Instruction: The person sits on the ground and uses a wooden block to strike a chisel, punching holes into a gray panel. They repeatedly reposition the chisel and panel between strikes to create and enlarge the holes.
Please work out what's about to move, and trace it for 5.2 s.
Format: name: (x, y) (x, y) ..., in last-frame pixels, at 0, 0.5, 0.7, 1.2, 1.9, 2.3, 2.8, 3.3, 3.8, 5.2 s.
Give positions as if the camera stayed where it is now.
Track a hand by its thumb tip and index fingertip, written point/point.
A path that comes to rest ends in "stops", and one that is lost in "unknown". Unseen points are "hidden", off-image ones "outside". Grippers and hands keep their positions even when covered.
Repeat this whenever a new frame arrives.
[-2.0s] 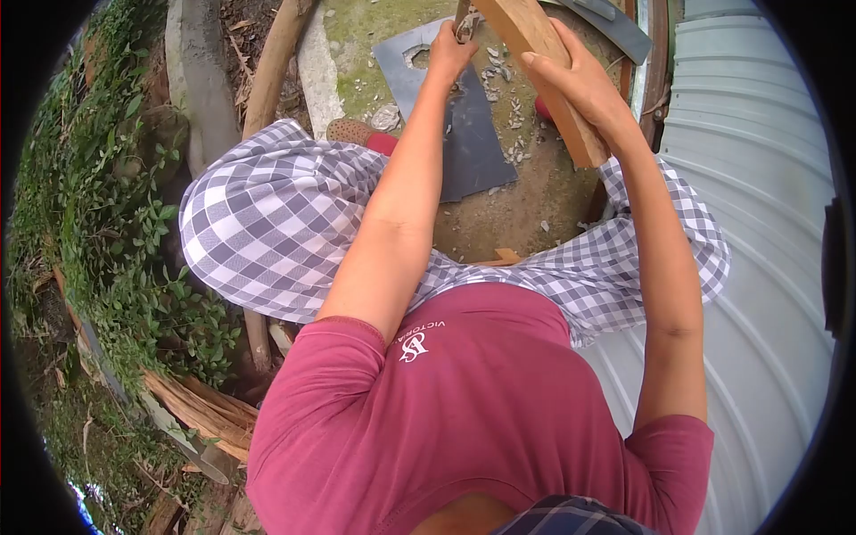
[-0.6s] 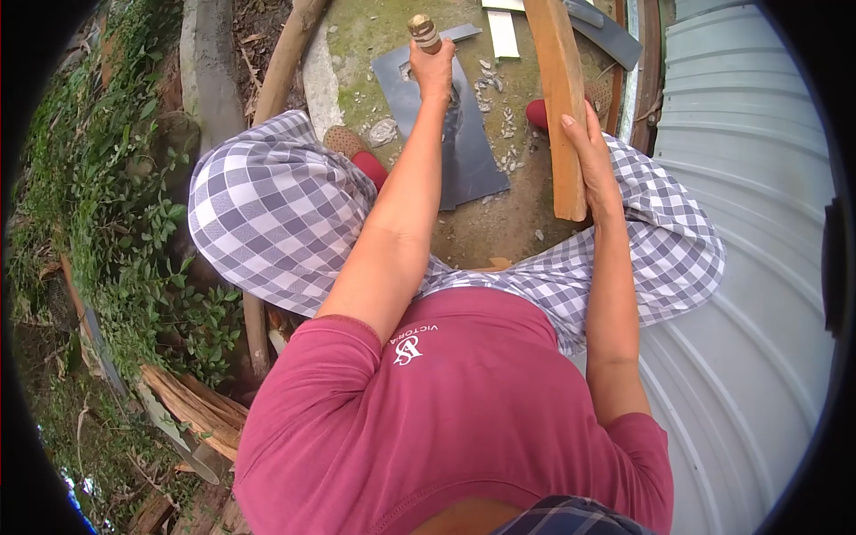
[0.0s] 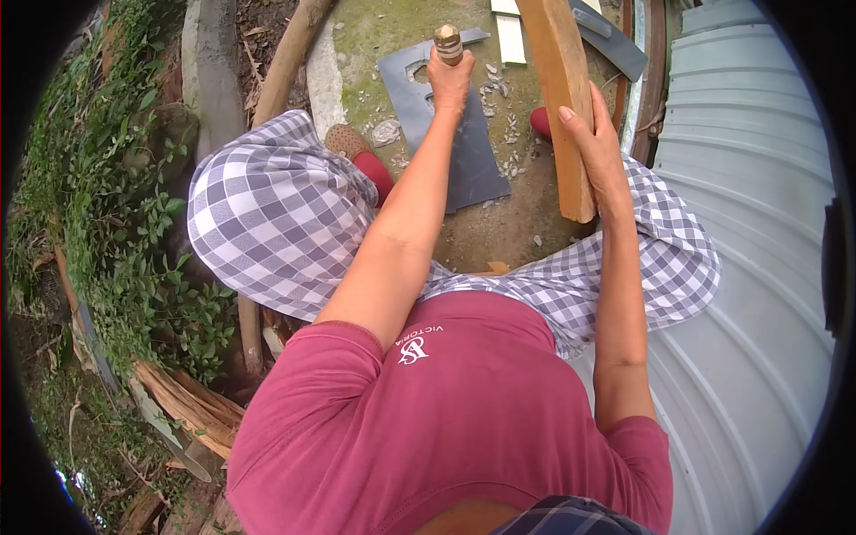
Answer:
long wooden block: (564, 83) (503, 42) (598, 47) (609, 72) (521, 71) (540, 57) (515, 59) (510, 74) (581, 107) (505, 74)
wooden-handled chisel: (449, 56) (452, 57) (450, 59) (458, 61) (461, 60) (457, 58) (456, 58) (456, 64) (425, 48) (454, 66)
left hand: (467, 52)/(455, 50) (470, 52)/(460, 50) (469, 53)/(458, 54) (477, 57)/(466, 55) (484, 44)/(471, 39) (479, 56)/(468, 52) (480, 55)/(467, 50) (478, 56)/(466, 52) (445, 41)/(433, 41) (481, 59)/(470, 56)
right hand: (564, 108)/(587, 87) (498, 70)/(519, 25) outside outside (523, 86)/(545, 42) (528, 62)/(557, 21) (513, 83)/(532, 47) (511, 85)/(534, 54) (580, 135)/(589, 111) (505, 102)/(523, 48)

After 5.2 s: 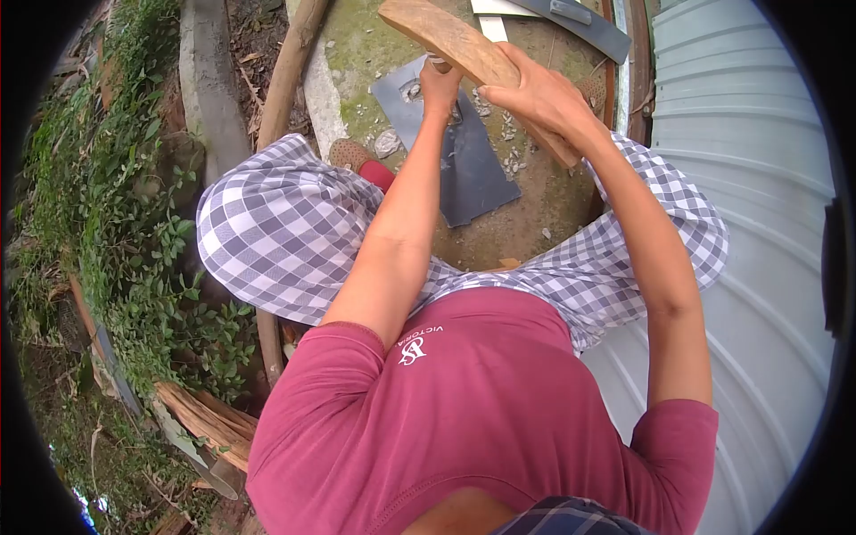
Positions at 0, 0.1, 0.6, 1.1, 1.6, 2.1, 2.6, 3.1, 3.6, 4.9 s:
long wooden block: (484, 67) (507, 46) (524, 53) (497, 75) (550, 91) (558, 99) (558, 92) (531, 77) (555, 98) (559, 90)
wooden-handled chisel: (440, 68) (443, 63) (449, 61) (448, 66) (442, 59) (448, 71) (442, 76) (452, 77) (465, 71) (464, 72)
left hand: (464, 58)/(454, 57) (466, 60)/(456, 59) (469, 62)/(460, 57) (467, 61)/(455, 57) (459, 58)/(445, 54) (475, 63)/(457, 63) (466, 65)/(450, 68) (474, 72)/(458, 70) (487, 72)/(469, 66) (486, 75)/(463, 68)
right hand: (487, 93)/(499, 40) (491, 63)/(511, 14) (502, 67)/(522, 22) (501, 98)/(522, 53) (549, 126)/(569, 102) (558, 116)/(566, 99) (548, 114)/(575, 81) (514, 105)/(535, 53) (548, 133)/(573, 97) (548, 117)/(573, 86)

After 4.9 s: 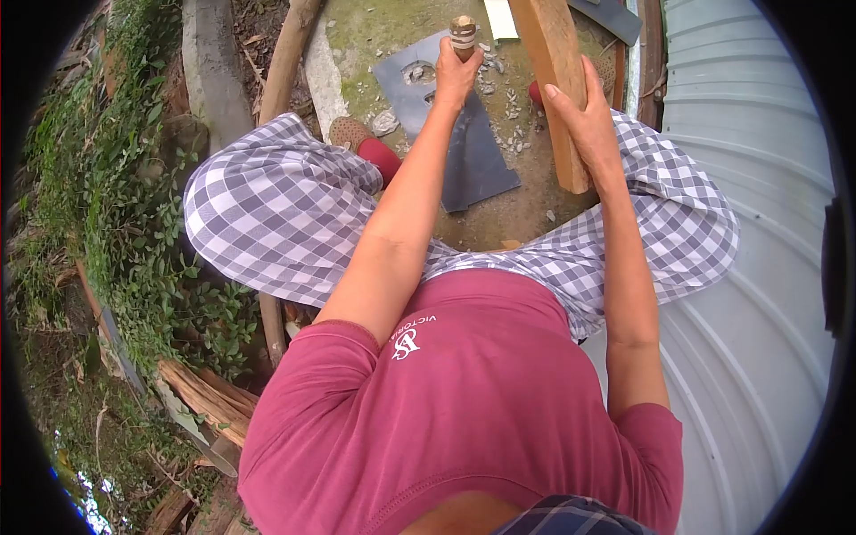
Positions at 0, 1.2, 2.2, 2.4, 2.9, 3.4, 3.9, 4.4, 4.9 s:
long wooden block: (556, 64) (536, 73) (586, 59) (585, 56) (576, 59) (569, 62) (563, 63) (557, 65) (601, 60)
wooden-handled chisel: (461, 48) (466, 43) (515, 87) (512, 88) (434, 51) (452, 54) (457, 56) (470, 58) (486, 62)
left hand: (484, 50)/(460, 44) (483, 48)/(467, 36) (538, 83)/(531, 69) (540, 87)/(532, 72) (457, 48)/(433, 46) (473, 56)/(460, 49) (481, 50)/(468, 51) (490, 60)/(479, 51) (506, 68)/(498, 54)
right hand: (543, 91)/(573, 61) (539, 96)/(567, 65) (584, 64)/(597, 50) (581, 62)/(597, 47) (573, 67)/(586, 49) (563, 71)/(585, 53) (557, 74)/(578, 54) (550, 77)/(578, 58) (588, 63)/(607, 37)

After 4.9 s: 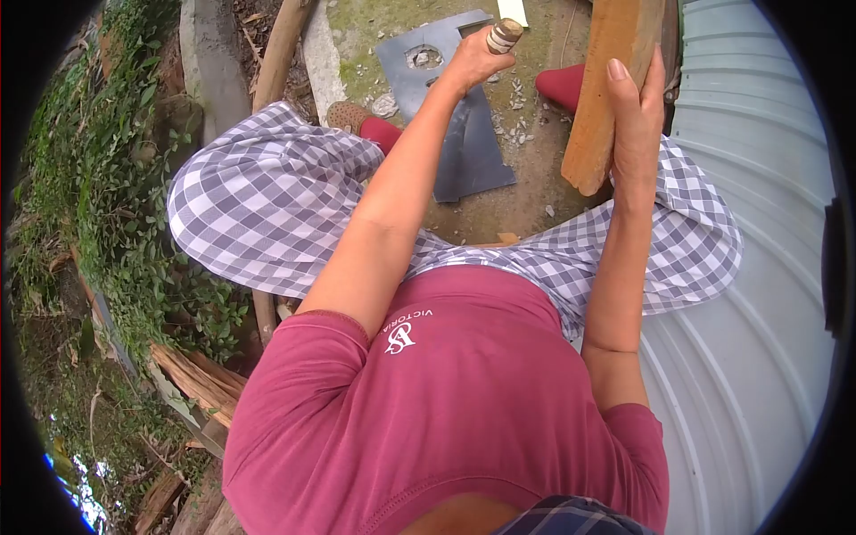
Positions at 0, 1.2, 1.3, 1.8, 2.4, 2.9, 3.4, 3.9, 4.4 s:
long wooden block: (618, 60) (552, 88) (587, 87) (566, 93) (564, 90) (566, 94) (561, 91) (575, 66) (592, 53)
wooden-handled chisel: (491, 49) (492, 52) (492, 51) (487, 48) (475, 43) (443, 41) (443, 42) (456, 43) (457, 34)
left hand: (512, 58)/(504, 43) (516, 59)/(509, 44) (514, 60)/(506, 44) (510, 59)/(503, 44) (495, 47)/(475, 36) (465, 26)/(448, 30) (467, 29)/(448, 30) (480, 33)/(460, 32) (480, 28)/(463, 23)
right hand: (604, 63)/(625, 35) (552, 107)/(582, 75) (595, 87)/(610, 59) (561, 105)/(593, 69) (559, 120)/(583, 94) (563, 121)/(581, 101) (559, 119)/(578, 101) (559, 76)/(590, 36) (561, 45)/outside

